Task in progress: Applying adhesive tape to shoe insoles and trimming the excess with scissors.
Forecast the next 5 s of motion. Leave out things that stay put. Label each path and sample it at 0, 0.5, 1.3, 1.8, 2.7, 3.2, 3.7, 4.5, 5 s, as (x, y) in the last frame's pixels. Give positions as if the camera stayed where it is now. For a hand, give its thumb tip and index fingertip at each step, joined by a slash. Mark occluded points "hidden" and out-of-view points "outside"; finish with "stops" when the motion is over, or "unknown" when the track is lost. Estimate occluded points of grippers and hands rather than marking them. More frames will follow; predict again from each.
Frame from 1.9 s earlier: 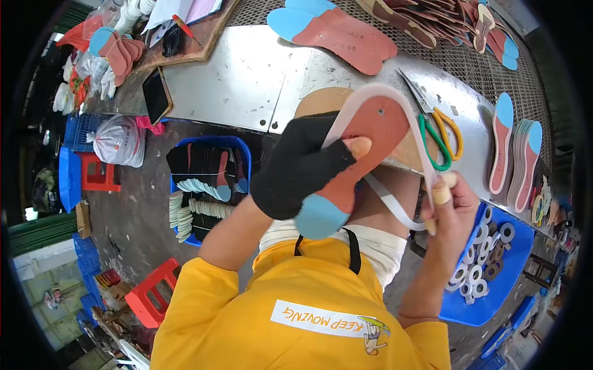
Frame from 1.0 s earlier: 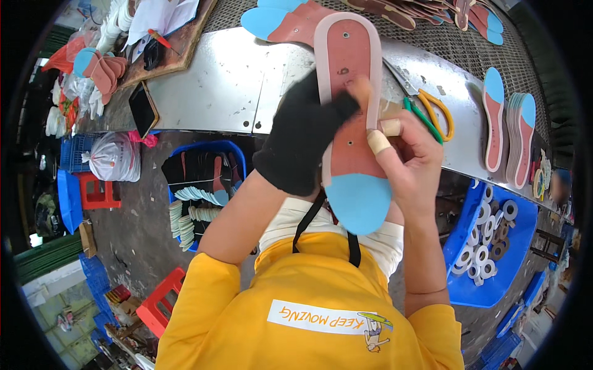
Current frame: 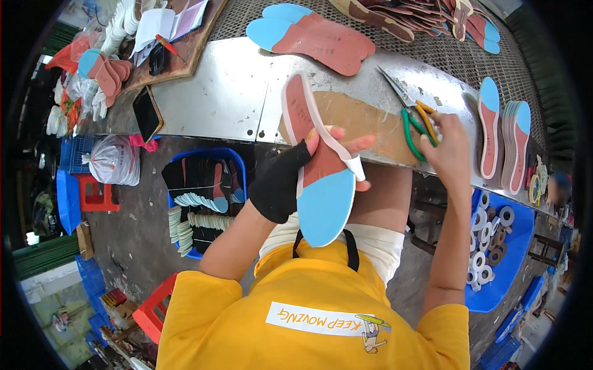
red insole with blue toe: (320, 162) (300, 132) (327, 134) (356, 131) (377, 169) (370, 128) (386, 133) (373, 131) (493, 122)
scissors with green and yellow handles: (411, 109) (389, 184) (406, 116) (421, 122) stops
strip of pale pink tape: (315, 116) (287, 97) (316, 93) (373, 87) (412, 130) (396, 111) (403, 130) (402, 116) hidden
left hand: (303, 135)/(339, 132) (290, 109)/(310, 100) (340, 130)/(347, 124) (366, 126)/(365, 121) (371, 168)/(390, 176) (366, 134)/(356, 87) (357, 179)/(360, 160) (351, 165)/(359, 143) (311, 111)/(331, 87)
right hand: (429, 131)/(435, 118) (376, 212)/(391, 186) (414, 137)/(413, 137) (370, 149)/(385, 151) (416, 81)/(382, 81) (385, 145)/(381, 151) (417, 96)/(425, 79) (434, 99)/(428, 73) (488, 136)/(506, 131)

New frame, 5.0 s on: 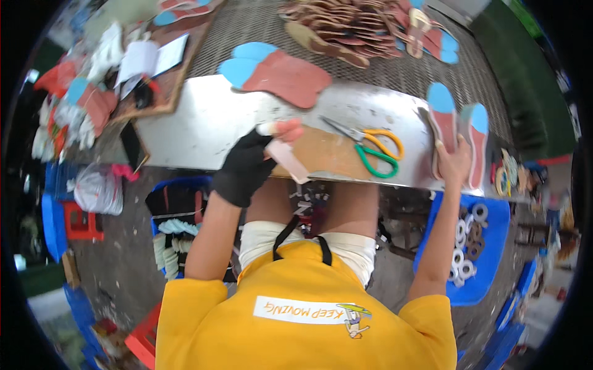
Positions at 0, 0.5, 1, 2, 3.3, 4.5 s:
red insole with blue toe: (271, 80) (256, 80) (277, 133) (280, 136) (278, 139) (298, 153)
scissors with green and yellow handles: (363, 141) (363, 141) (363, 141) (349, 139) (358, 136) (358, 136)
strip of pale pink tape: (288, 161) (254, 138) (262, 149) (261, 114) (322, 164) (313, 175)
left hand: (269, 147)/(285, 125) (247, 131)/(268, 132) (263, 162)/(285, 164) (263, 130)/(254, 111) (267, 136)/(275, 123) (274, 152)/(290, 141)
right hand: (440, 142)/(458, 133) (290, 95)/(294, 75) (313, 150)/(315, 126) (355, 149)/(353, 146) (297, 129)/(298, 125) (316, 136)/(315, 133)

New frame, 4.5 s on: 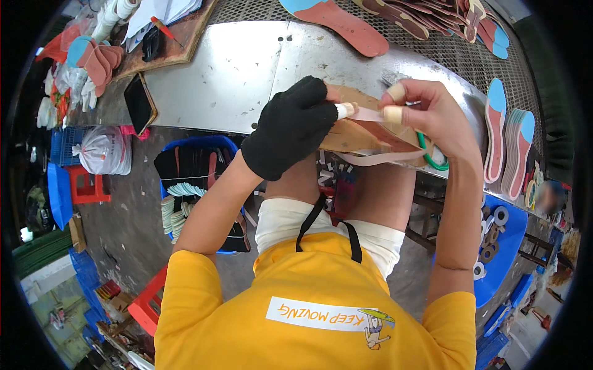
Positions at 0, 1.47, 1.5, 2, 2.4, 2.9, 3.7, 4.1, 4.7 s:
red insole with blue toe: (371, 128) (364, 123) (364, 125) (387, 138) (394, 144) (364, 166) (354, 163) (372, 171) (397, 153)
strip of pale pink tape: (375, 157) (373, 118) (373, 119) (403, 132) (407, 140) (434, 156) (450, 135) (423, 122) (412, 105)
left hand: (324, 119)/(351, 108) (350, 119)/(363, 106) (356, 118)/(366, 103) (376, 124)/(387, 112) (389, 135)/(393, 125) (364, 175)/(364, 149) (371, 158)/(363, 141) (380, 145)/(382, 128) (397, 119)/(399, 116)
right hand: (386, 108)/(383, 104) (385, 130)/(389, 125) (384, 130)/(389, 125) (418, 147)/(417, 136) (415, 150)/(418, 142) (460, 161)/(456, 175) (498, 154)/(490, 142) (449, 184)/(445, 182) (405, 166)/(416, 161)

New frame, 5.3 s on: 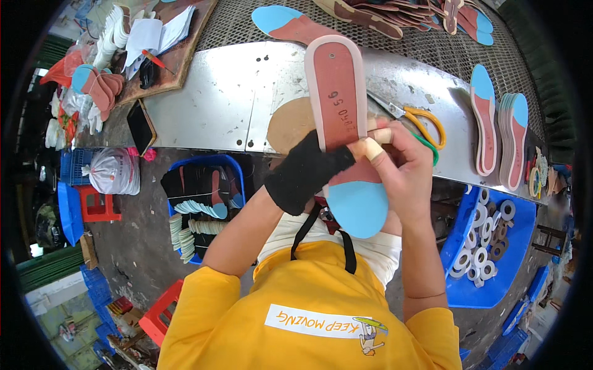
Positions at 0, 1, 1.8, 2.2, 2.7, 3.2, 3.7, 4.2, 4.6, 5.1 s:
red insole with blue toe: (345, 139) (306, 175) (286, 161) (316, 148) (364, 147) (362, 173) (364, 180) (368, 149) (363, 150) (382, 135)
scissors with green and yellow handles: (406, 116) (403, 118) (390, 212) (380, 107) stops
strip of pale pink tape: (359, 88) (291, 133) (267, 123) (320, 101) (376, 101) (380, 153) (391, 161) (395, 145) (389, 147) (381, 128)
left hand: (367, 141)/(370, 117) (295, 152)/(314, 145) (294, 158)/(295, 147) (346, 169)/(338, 142) (345, 152)/(347, 152) (357, 170)/(356, 159) (359, 176)/(362, 162) (364, 165)/(369, 126) (354, 172)/(358, 134) (356, 185)/(354, 170)
right hand: (364, 147)/(366, 142) (421, 142)/(423, 121) (366, 236)/(393, 223) (359, 182)/(364, 181) (372, 155)/(376, 159) (380, 129)/(386, 151) (381, 96)/(369, 99) (407, 98)/(397, 107) (407, 101)/(400, 104) (385, 107)/(414, 68)

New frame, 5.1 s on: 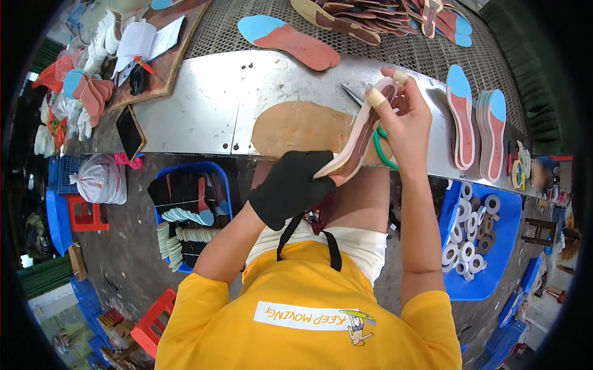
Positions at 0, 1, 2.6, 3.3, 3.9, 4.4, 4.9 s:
red insole with blue toe: (359, 137) (365, 158) (467, 125) stops
scissors with green and yellow handles: (380, 134) (380, 134) (380, 134) (380, 134) (380, 134) (402, 135) (389, 127)
roll of pale pink tape: hidden hidden (458, 254) (474, 255) (391, 215) (311, 124) (285, 115)
strip of pale pink tape: (357, 129) (373, 179) hidden hidden hidden hidden hidden
left hand: (336, 184)/(334, 170) (312, 130)/(353, 148) unknown
right hand: (360, 110)/(388, 73) (387, 157)/(377, 149) (455, 253)/(460, 248) (471, 263)/(472, 260) (431, 251)/(438, 231) (408, 156)/(412, 146) (389, 144)/(398, 139)

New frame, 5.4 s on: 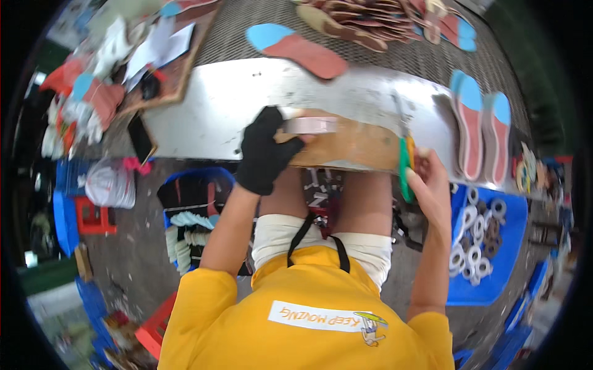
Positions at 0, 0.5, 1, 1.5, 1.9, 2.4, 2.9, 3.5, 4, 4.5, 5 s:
scissors with green and yellow handles: (406, 148) (353, 186) (357, 187) (396, 131) stops
roll of pale pink tape: (311, 125) (308, 128) (309, 132) (312, 130) (322, 134) (298, 115) (276, 106) (160, 93) (160, 103) stops
left hand: (302, 138)/(294, 115) (306, 143)/(300, 117) (307, 148)/(304, 124) (309, 154)/(313, 132) (316, 156)/(319, 136) (293, 128)/(303, 112) (264, 112)/(263, 106) (175, 108)/(162, 96) (249, 155)/(256, 155) (264, 179)/(268, 179) (292, 191)/(297, 184)
right hand: (402, 172)/(405, 154) (363, 216)/(349, 207) (354, 209)/(351, 204) (399, 149)/(406, 140) (358, 153)/(359, 150) (461, 220)/(453, 214) (442, 215)/(441, 213) (273, 184)/(272, 179) (356, 207)/(351, 200) (298, 194)/(294, 187) (352, 200)/(351, 191)

